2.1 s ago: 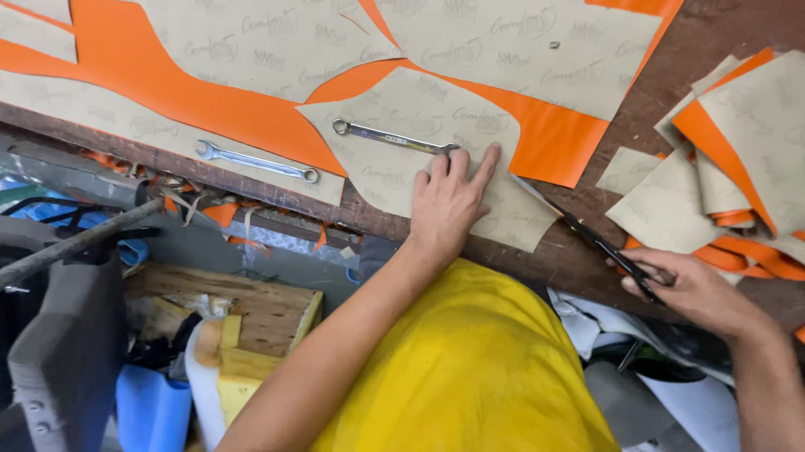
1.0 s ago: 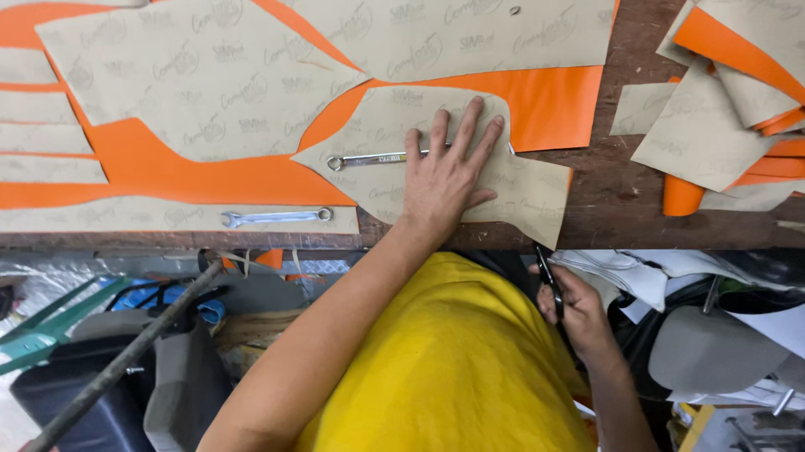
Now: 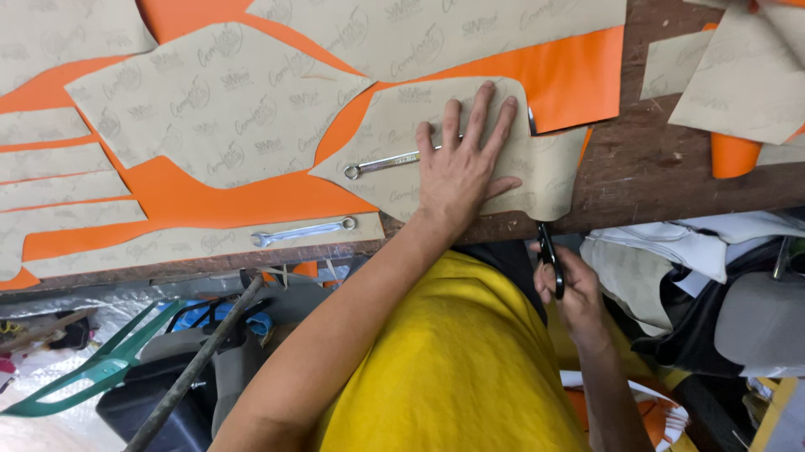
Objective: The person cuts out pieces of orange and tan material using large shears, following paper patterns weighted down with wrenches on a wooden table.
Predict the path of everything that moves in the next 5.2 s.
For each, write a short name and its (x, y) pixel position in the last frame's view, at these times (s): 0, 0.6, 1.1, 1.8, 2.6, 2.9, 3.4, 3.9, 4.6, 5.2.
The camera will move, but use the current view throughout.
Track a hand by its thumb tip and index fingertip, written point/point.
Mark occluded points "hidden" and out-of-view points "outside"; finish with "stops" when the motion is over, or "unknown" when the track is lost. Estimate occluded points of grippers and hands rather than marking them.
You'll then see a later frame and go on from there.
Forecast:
large black shears: (546, 245) (560, 240) (582, 226) (618, 156) (640, 126) (646, 106) (658, 67) (668, 30) outside outside
left hand: (511, 186)/(509, 101) (513, 187)/(505, 101) (513, 179)/(501, 94) (520, 172)/(513, 80) (527, 163)/(519, 73) (530, 162)/(522, 73) (540, 159)/(529, 66) (557, 149)/(523, 58) (566, 138)/(528, 48) (562, 132)/(523, 43)
right hand: (543, 270)/(535, 248) (556, 258)/(544, 238) (583, 241)/(567, 225) (662, 212)/(631, 188) (704, 164)/(667, 167) (716, 140)/(682, 145) (743, 91)/(712, 96) (765, 48)/(733, 54) (749, 5)/(709, 8) outside

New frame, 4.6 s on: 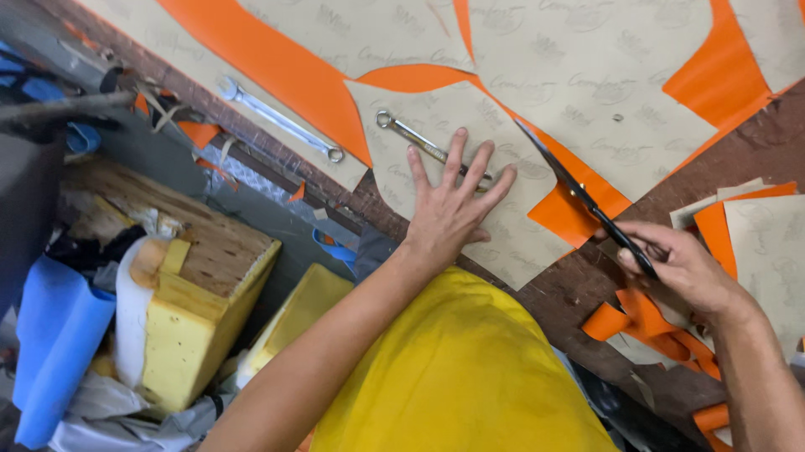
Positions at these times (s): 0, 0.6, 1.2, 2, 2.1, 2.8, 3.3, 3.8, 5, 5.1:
large black shears: (585, 198) (584, 173) (589, 156) (593, 147) (605, 146) (662, 40) (662, 39) (649, 50) (565, 99) (566, 99)
left hand: (481, 241)/(514, 169) (482, 236)/(514, 163) (490, 226)/(517, 160) (495, 200)/(517, 156) (494, 193)/(517, 152) (482, 182)/(506, 136) (479, 179)/(508, 132) (477, 186)/(515, 139) (427, 150)/(382, 81) (427, 147)/(381, 80)
right hand: (618, 257)/(603, 236) (629, 228)/(607, 210) (635, 200)/(612, 189) (642, 187)/(620, 178) (665, 187)/(634, 180) (776, 22)/(738, 22) (770, 33)/(738, 36) (744, 47)/(704, 47) (625, 127)/(606, 117) (620, 128)/(607, 122)

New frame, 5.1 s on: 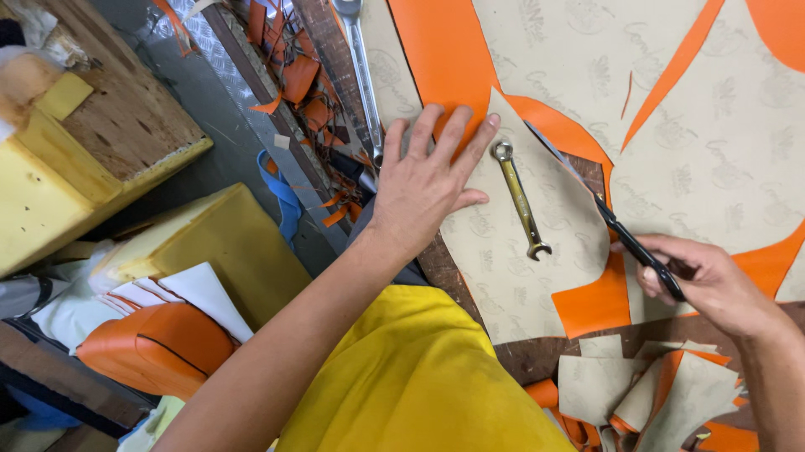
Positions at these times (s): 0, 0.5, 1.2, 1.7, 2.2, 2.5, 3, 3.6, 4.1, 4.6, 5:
large black shears: (604, 211) (600, 202) (594, 181) (595, 183) (541, 166) (519, 133) (449, 26) outside outside outside outside
tapered orange offcut strip: hidden hidden hidden hidden hidden hidden (423, 57) (401, 25) (390, 38) (379, 41) (371, 40)
left hand: (485, 203)/(493, 118) (484, 200)/(491, 114) (486, 194)/(493, 108) (490, 194)/(493, 112) (488, 183)/(477, 118) (490, 186)/(479, 124) (483, 183)/(470, 138) (448, 169)/(465, 116) (442, 162)/(458, 121) (433, 163)/(444, 132) (428, 158)/(435, 146)
right hand: (636, 271)/(621, 250) (632, 258)/(611, 234) (627, 233)/(607, 208) (631, 230)/(606, 219) (568, 228)/(551, 212) (550, 203)/(531, 185) (488, 99)/(467, 90) (452, 42)/(437, 41) (436, 50)/(420, 47) (396, 21)/(389, 22) outside

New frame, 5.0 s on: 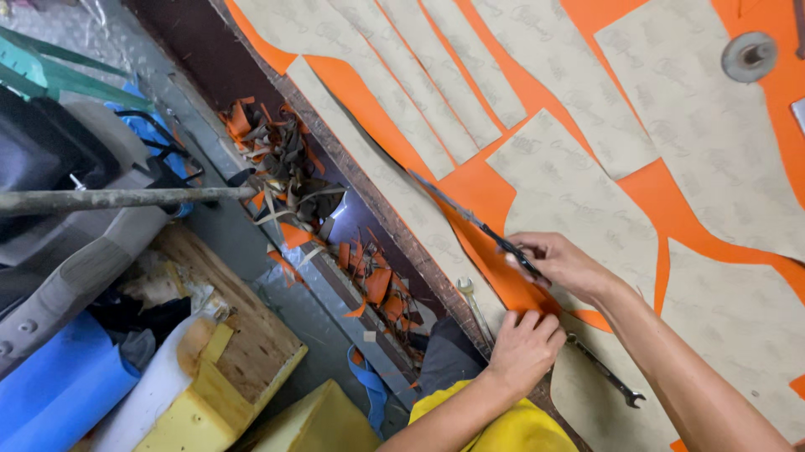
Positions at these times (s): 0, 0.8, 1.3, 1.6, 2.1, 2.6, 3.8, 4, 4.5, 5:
large black shears: (485, 230) (503, 227) (484, 219) (462, 196) (559, 245) (742, 410) (714, 404) (762, 391) (748, 373) hidden
smaller dark steel wrench: (605, 369) (605, 369) (605, 369) (605, 369) (605, 369) (605, 369) (605, 369) (605, 369) (605, 369) (559, 342)
larger silver wrench: (481, 320) (481, 320) (481, 320) (481, 320) (481, 320) (469, 297) (601, 223) (585, 218) stops
tapered orange offcut strip: (498, 274) (443, 278) (411, 299) (402, 299) (318, 322) hidden hidden hidden hidden hidden
left hand: (552, 347)/(554, 338) (468, 357)/(469, 357) (425, 373)/(426, 377) (412, 376)/(415, 374) (289, 346)/(282, 330) (456, 321)/(481, 316) (571, 249)/(624, 223) (558, 253)/(586, 239) (455, 285)/(465, 276) (386, 273)/(390, 261)
right hand: (508, 258)/(499, 255) (540, 269)/(526, 269) (518, 239)/(517, 252) (491, 221)/(492, 232) (581, 296)/(567, 284) outside/(717, 451) (656, 422)/(678, 430) (698, 411)/(724, 417) (687, 396)/(705, 401) (567, 342)/(580, 337)

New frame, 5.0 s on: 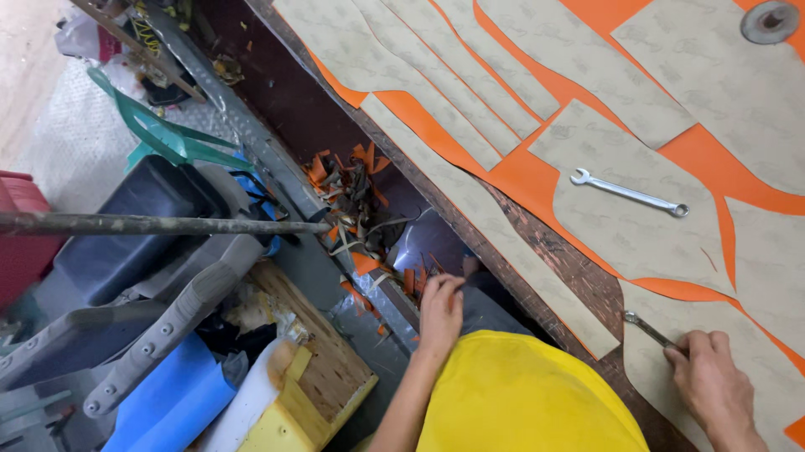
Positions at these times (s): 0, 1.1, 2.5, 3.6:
smaller dark steel wrench: (657, 335) outside outside outside
larger silver wrench: (629, 193) hidden (643, 209) (473, 158)
left hand: (459, 293)/(460, 280) (333, 65)/(315, 49) (432, 136)/(456, 111) (440, 142)/(460, 117)
right hand: (669, 352)/(683, 346) (329, 22)/(332, 21) (653, 207)/(667, 187) (524, 154)/(535, 144)

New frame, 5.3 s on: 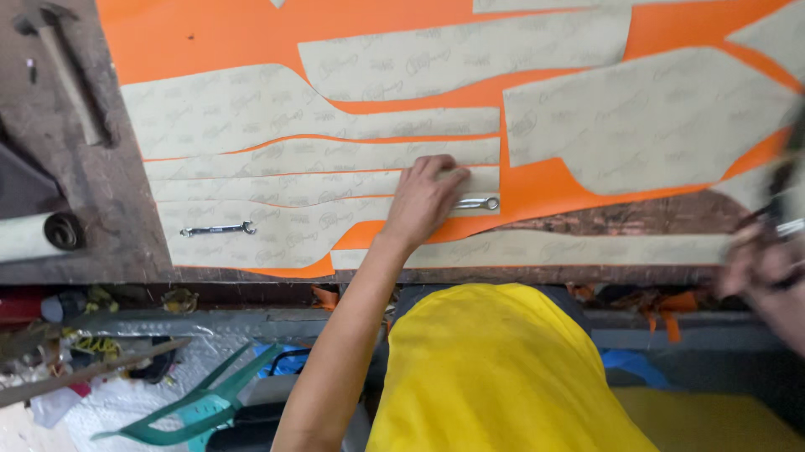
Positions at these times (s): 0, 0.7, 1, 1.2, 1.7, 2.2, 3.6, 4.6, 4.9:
large black shears: (785, 188) (507, 301) (506, 296) (506, 295) (507, 290) (507, 287) (689, 240) (646, 212) (632, 207)
left hand: (453, 198)/(463, 174) (463, 222)/(479, 183) (462, 224)/(476, 185) (462, 223)/(477, 184) (461, 225)/(475, 184) (461, 225)/(476, 186) (560, 257)/(556, 248) (575, 225)/(585, 229) (579, 221)/(588, 225)
right hand: (784, 249)/(767, 235) (509, 349)/(495, 337) (506, 345)/(495, 331) (505, 343)/(495, 330) (503, 337)/(495, 323) (501, 336)/(496, 319) (770, 241)/(751, 259) (726, 218)/(699, 219) (704, 210)/(684, 211)

